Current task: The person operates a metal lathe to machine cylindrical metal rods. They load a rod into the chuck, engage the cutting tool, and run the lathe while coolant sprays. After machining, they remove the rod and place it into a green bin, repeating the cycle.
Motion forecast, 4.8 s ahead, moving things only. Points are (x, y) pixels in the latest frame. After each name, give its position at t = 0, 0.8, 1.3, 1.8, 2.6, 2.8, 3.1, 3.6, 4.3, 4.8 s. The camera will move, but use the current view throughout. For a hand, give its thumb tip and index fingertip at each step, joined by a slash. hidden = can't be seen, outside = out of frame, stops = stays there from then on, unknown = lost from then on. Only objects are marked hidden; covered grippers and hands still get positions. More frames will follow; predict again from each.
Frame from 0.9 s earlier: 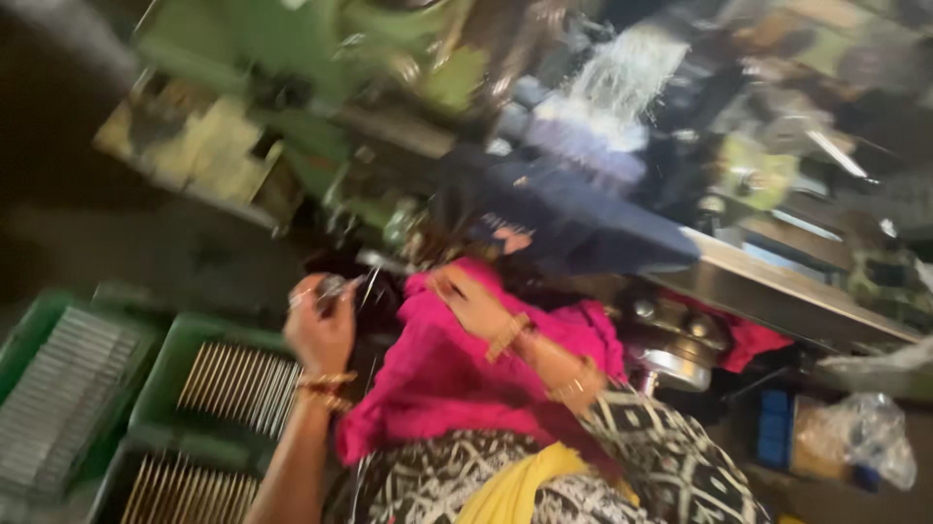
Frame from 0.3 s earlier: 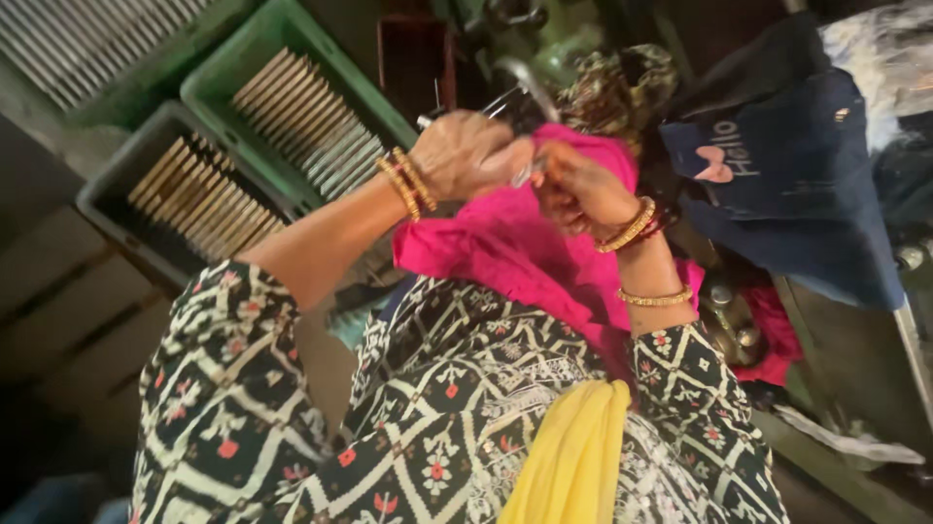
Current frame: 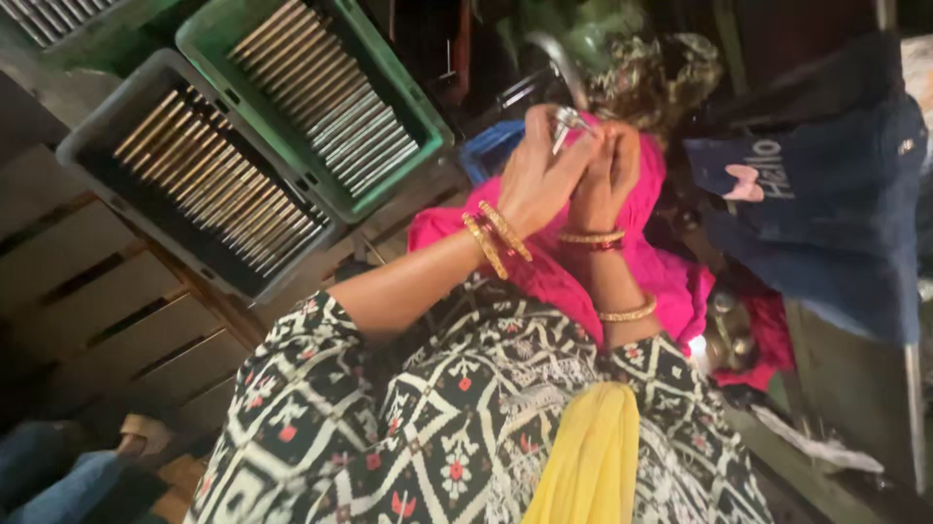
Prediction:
small metal clamp (driving dog): (571, 121) (654, 129) (633, 132) (655, 156) (698, 201) (693, 213) (667, 237) (635, 269) hidden hidden
steel rod: hidden hidden hidden (362, 76) (650, 235) (644, 244) (653, 238) (668, 230) hidden hidden
left hand: (585, 142)/(561, 125) (260, 189)/(247, 171) (258, 221)/(254, 209) (339, 108)/(338, 78) (684, 232)/(713, 194) (690, 235)/(709, 211) (713, 278)/(732, 265) (673, 285)/(663, 271) (586, 94)/(572, 93) (641, 89)/(624, 89)
right hand: (616, 127)/(604, 133) (661, 153)/(654, 159) (644, 156)/(643, 162) (636, 157)/(631, 164) (680, 223)/(664, 221) (711, 236)/(699, 230) (692, 241)/(665, 248) (645, 259)/(618, 279) (679, 280)/(667, 286) (667, 288)/(657, 292)

